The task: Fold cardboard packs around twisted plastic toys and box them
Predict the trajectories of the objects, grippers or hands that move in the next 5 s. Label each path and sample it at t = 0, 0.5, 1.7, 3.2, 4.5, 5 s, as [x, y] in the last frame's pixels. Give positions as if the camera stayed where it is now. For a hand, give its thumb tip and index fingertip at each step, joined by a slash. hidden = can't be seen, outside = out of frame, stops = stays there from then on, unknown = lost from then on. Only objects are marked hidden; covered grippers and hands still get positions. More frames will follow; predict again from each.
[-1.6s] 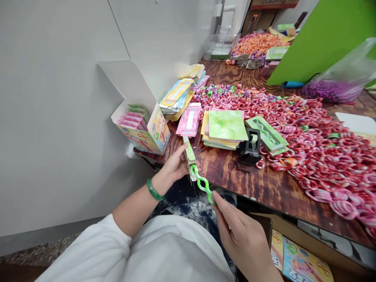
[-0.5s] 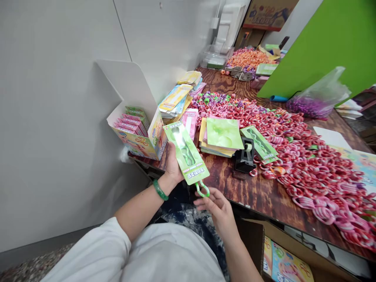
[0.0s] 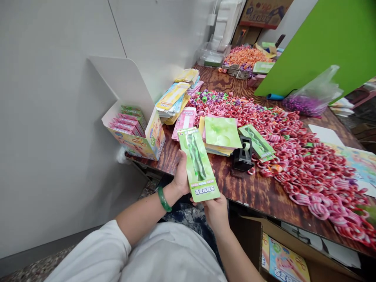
green cardboard window pack: [197, 164] [198, 165] [210, 161] [209, 171] stops
left hand: [178, 148]/[206, 155] [182, 151]/[207, 156] [202, 162]/[202, 146] [208, 169]/[212, 170] [207, 164]/[205, 167] [206, 161]/[215, 163]
right hand: [199, 192]/[199, 193] [203, 186]/[203, 191] [221, 167]/[221, 160] [220, 173]/[214, 170] [222, 168]/[221, 173] [225, 174]/[216, 171]

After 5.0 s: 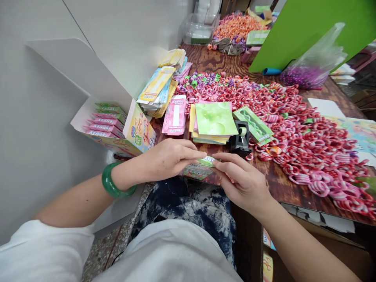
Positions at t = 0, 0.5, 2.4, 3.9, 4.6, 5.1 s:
green cardboard window pack: [199, 167] [199, 166] [202, 156] [200, 169] [198, 157] [196, 155]
green twisted plastic toy: hidden hidden hidden [198, 171] [195, 161] [194, 160]
left hand: [195, 158]/[207, 159] [189, 160]/[202, 158] [188, 160]/[199, 152] [202, 168]/[201, 154] [198, 162]/[195, 151] [195, 159]/[193, 147]

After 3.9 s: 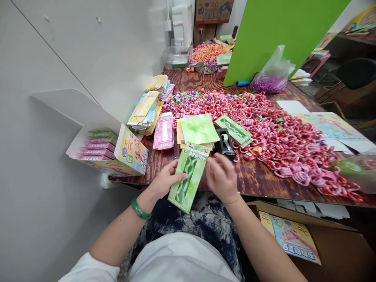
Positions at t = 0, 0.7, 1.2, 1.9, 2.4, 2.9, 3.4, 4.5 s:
green cardboard window pack: [188, 178] [185, 167] [183, 165] [192, 171] [189, 174] [189, 170] [184, 180] [176, 168]
green twisted plastic toy: [186, 179] [183, 171] [182, 170] [185, 176] [187, 180] [188, 177] [186, 183] hidden
left hand: [188, 176]/[188, 164] [184, 171]/[182, 162] [183, 169]/[180, 158] [185, 176]/[185, 166] [187, 179]/[186, 168] [187, 176]/[186, 166] [183, 184]/[189, 174] [183, 181]/[177, 155]
right hand: [211, 166]/[207, 158] [229, 149]/[233, 150] [229, 156]/[231, 160] [214, 177]/[219, 180] [204, 173]/[208, 176] [199, 171]/[201, 161] [229, 151]/[231, 151] [228, 156]/[232, 161]

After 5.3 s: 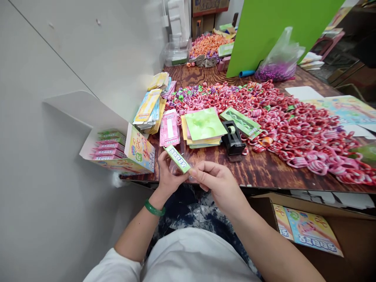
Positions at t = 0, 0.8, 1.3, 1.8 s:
green cardboard window pack: [177, 161] [186, 164] [155, 196] [65, 81]
left hand: [190, 172]/[169, 152] [199, 179]/[186, 153] [139, 229]/[173, 179] [122, 142]/[114, 133]
right hand: [188, 169]/[193, 178] [192, 169]/[186, 163] [177, 185]/[164, 171] [64, 83]/[69, 64]

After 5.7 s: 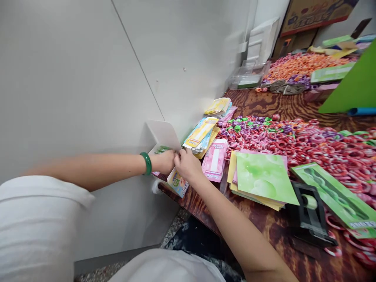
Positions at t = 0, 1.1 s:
right hand: [177, 155]/[178, 155] [245, 235]/[237, 233]

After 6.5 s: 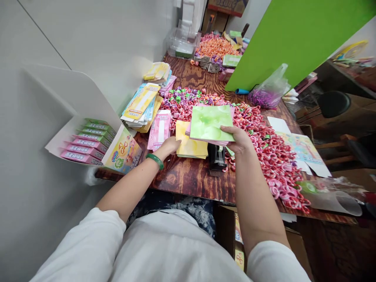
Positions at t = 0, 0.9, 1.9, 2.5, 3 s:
stack of green and pink cards: [211, 123] [218, 121] [231, 123] [198, 129] [207, 145]
stack of yellow cards: [191, 139] [192, 140] [192, 133] [158, 100] [191, 126]
left hand: [182, 141]/[181, 142] [182, 144]/[176, 139] [195, 137]/[193, 139] [159, 119]/[156, 119] [190, 137]/[187, 134]
right hand: [219, 128]/[219, 123] [226, 128]/[224, 121] [239, 130]/[239, 124] [202, 134]/[204, 130] [215, 130]/[212, 133]

